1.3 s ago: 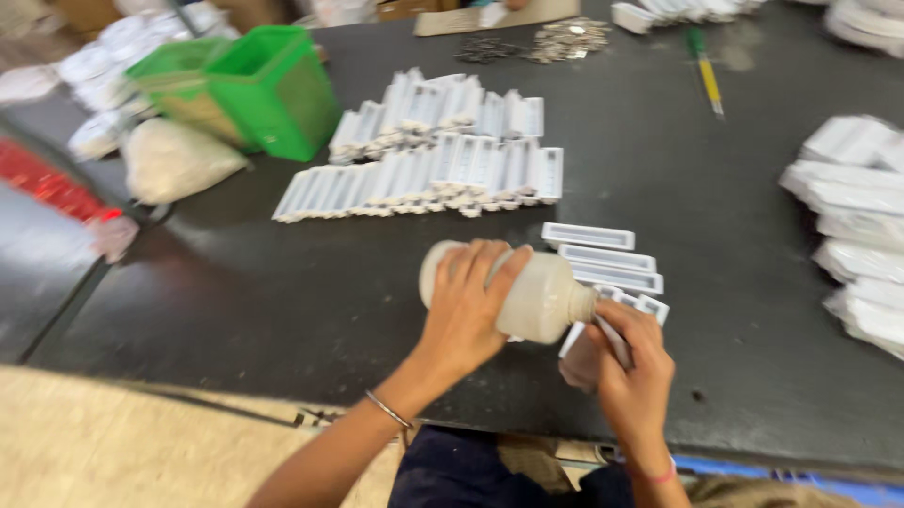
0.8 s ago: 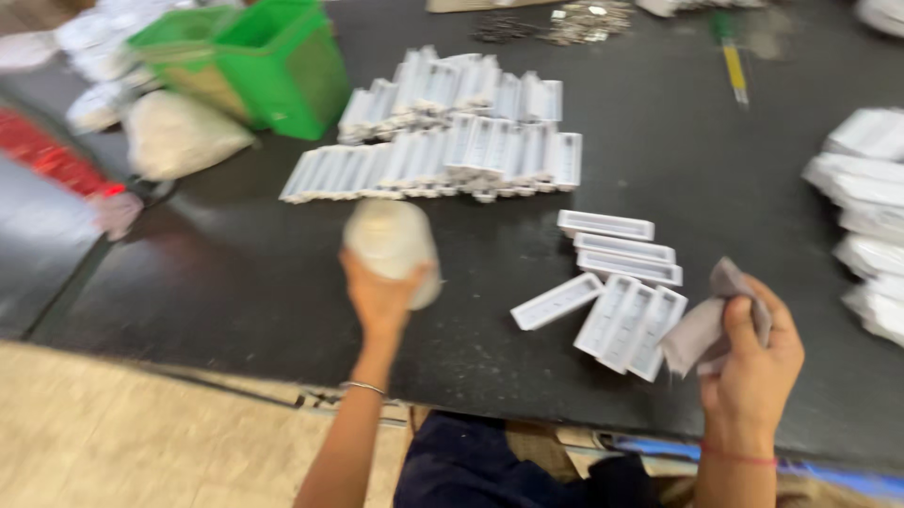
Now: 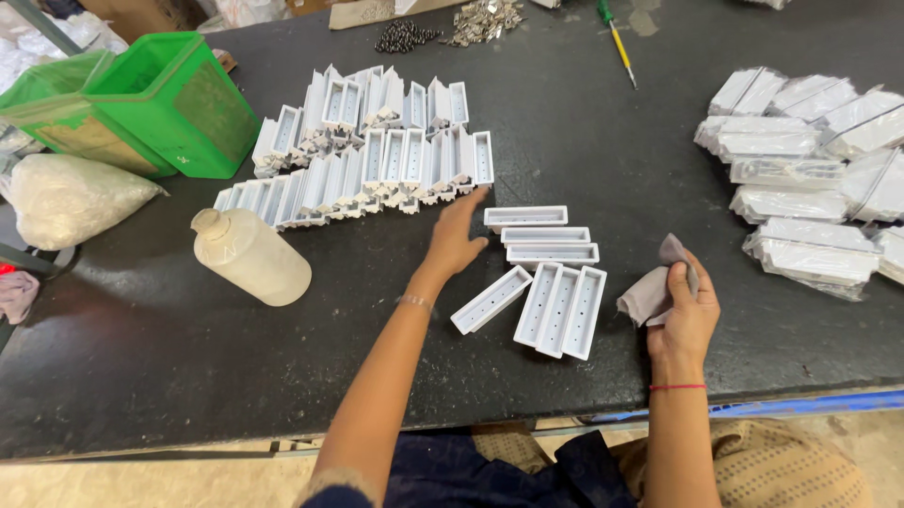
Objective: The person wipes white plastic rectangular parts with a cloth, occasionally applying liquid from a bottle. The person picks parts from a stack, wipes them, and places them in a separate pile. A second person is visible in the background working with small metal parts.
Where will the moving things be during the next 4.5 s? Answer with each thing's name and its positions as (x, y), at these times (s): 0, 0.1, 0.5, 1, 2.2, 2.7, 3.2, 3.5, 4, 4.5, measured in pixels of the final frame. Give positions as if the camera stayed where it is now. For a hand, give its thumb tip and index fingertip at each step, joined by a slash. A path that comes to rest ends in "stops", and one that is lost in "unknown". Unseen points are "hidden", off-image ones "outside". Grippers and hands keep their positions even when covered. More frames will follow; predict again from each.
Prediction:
grey cloth: (654, 288) (651, 287) (653, 288) (685, 293) (471, 294) (471, 292) (471, 294) (487, 321) (482, 229) (471, 292)
white rectangular plastic part: (525, 216) (525, 215) (487, 210) (413, 225) (443, 231) stops
left hand: (484, 243)/(480, 192) (496, 237)/(501, 192) (475, 219)/(466, 203) (408, 204)/(435, 199) (448, 190)/(473, 188) (455, 191)/(479, 188) (454, 191)/(476, 186) (450, 194)/(473, 186) (463, 195)/(481, 188) (453, 194)/(468, 187)
right hand: (677, 265)/(680, 249) (675, 265)/(678, 250) (674, 265)/(678, 251) (705, 270)/(705, 253) (470, 266)/(452, 251) (474, 263)/(453, 245) (477, 260)/(455, 244) (485, 288)/(473, 271) (479, 196)/(474, 180) (464, 268)/(444, 254)

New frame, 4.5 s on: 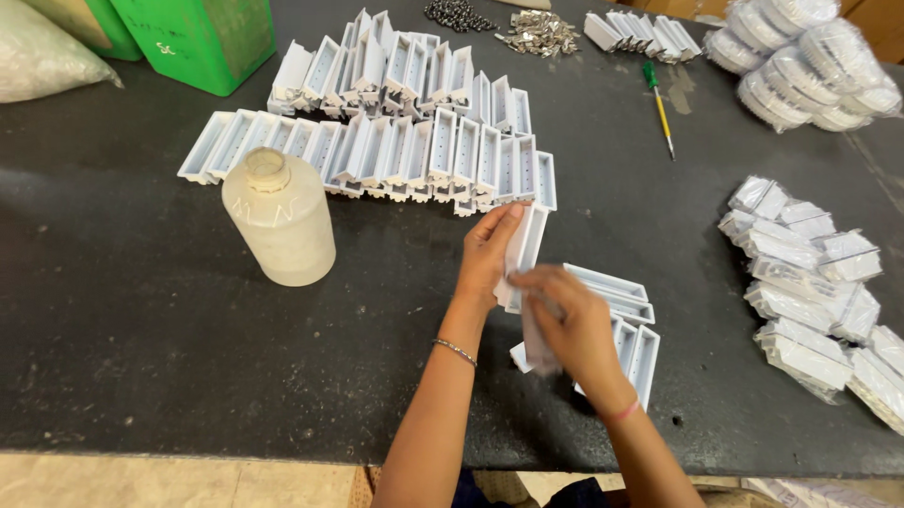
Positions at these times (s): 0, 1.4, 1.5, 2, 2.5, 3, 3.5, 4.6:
grey cloth: (538, 329) (563, 362) (566, 335) (537, 328) (544, 300) (548, 392) (696, 392) (677, 398)
white rectangular plastic part: (523, 257) (503, 254) (504, 257) (513, 260) (514, 264) (490, 254) (486, 251) (509, 247)
left hand: (515, 211)/(527, 206) (496, 203)/(520, 208) (500, 205)/(524, 210) (509, 213)/(520, 212) (514, 215)/(526, 213) (486, 211)/(511, 215) (479, 210)/(505, 215) (501, 241)/(490, 209)
right hand: (532, 300)/(517, 279) (563, 328)/(556, 309) (572, 305)/(565, 284) (538, 296)/(522, 271) (555, 270)/(537, 246) (536, 352)/(524, 336) (718, 369)/(720, 352) (697, 375)/(698, 360)

